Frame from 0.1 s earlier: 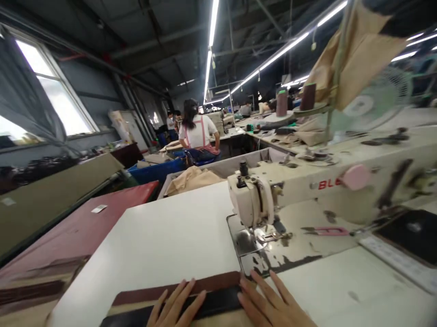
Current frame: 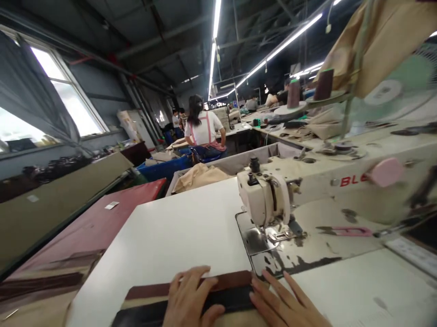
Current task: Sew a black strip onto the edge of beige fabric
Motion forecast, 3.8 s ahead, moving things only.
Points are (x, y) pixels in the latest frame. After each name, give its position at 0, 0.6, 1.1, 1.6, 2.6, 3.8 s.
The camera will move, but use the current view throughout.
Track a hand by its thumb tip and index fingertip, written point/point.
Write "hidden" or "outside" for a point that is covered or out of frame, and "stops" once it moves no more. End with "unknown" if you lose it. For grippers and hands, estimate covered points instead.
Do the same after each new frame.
beige fabric piece with black edge strip: (205, 311) (214, 326) outside outside outside (227, 269)
left hand: (222, 309)/(221, 277) (238, 313)/(243, 300) outside (254, 313)/(249, 319) (269, 296)/(263, 307) (259, 238)/(260, 238)
right hand: (265, 318)/(251, 295) (269, 304)/(271, 309) (261, 320)/outside (269, 315)/(267, 321) (296, 301)/(280, 287) (282, 248)/(268, 253)

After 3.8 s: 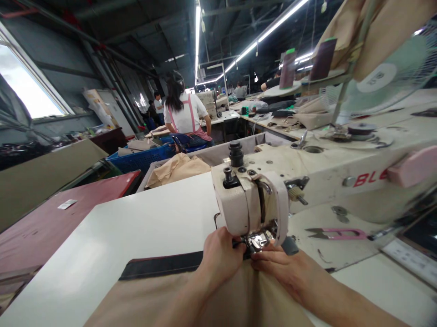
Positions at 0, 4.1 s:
beige fabric piece with black edge strip: (195, 298) outside
left hand: (240, 246)/(241, 245) outside
right hand: (267, 267)/(249, 271) outside

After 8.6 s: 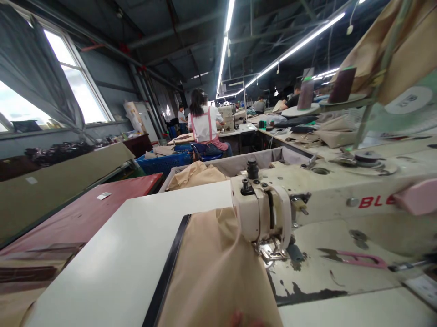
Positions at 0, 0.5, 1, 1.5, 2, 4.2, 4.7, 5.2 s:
beige fabric piece with black edge strip: hidden (213, 261) (206, 240) (205, 234) (207, 304) (187, 303) (190, 297) (196, 270)

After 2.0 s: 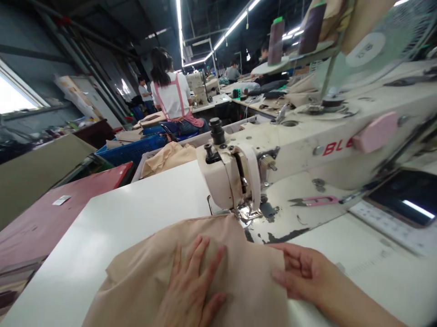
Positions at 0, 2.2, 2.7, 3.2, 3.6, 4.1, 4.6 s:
beige fabric piece with black edge strip: (191, 277) (172, 281) (175, 275) (175, 251) (175, 237) (177, 217) (174, 221)
left hand: (219, 290)/(222, 252) (269, 312)/(245, 268) (247, 288)/(253, 276) (244, 251)/(246, 255) (241, 237)/(243, 227) (238, 230)/(244, 229) (240, 233)/(244, 233)

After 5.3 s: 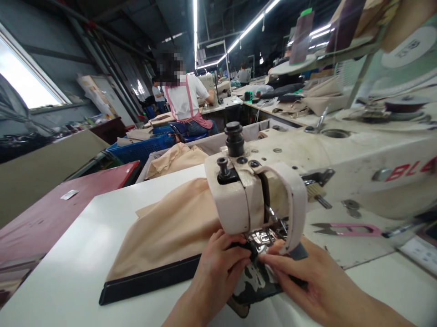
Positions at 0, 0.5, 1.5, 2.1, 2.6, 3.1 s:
beige fabric piece with black edge strip: (174, 239) (173, 239) (174, 241) (174, 239) (171, 238) (166, 235)
left hand: (248, 257)/(256, 258) (247, 257)/(254, 260) (250, 258)/(255, 263) (249, 254)/(254, 261) (242, 238)/(246, 246) (217, 206)/(216, 193)
right hand: (279, 266)/(268, 272) (279, 266)/(262, 266) (280, 262)/(265, 267) (284, 264)/(254, 256) (284, 262)/(258, 254) (283, 265)/(258, 255)

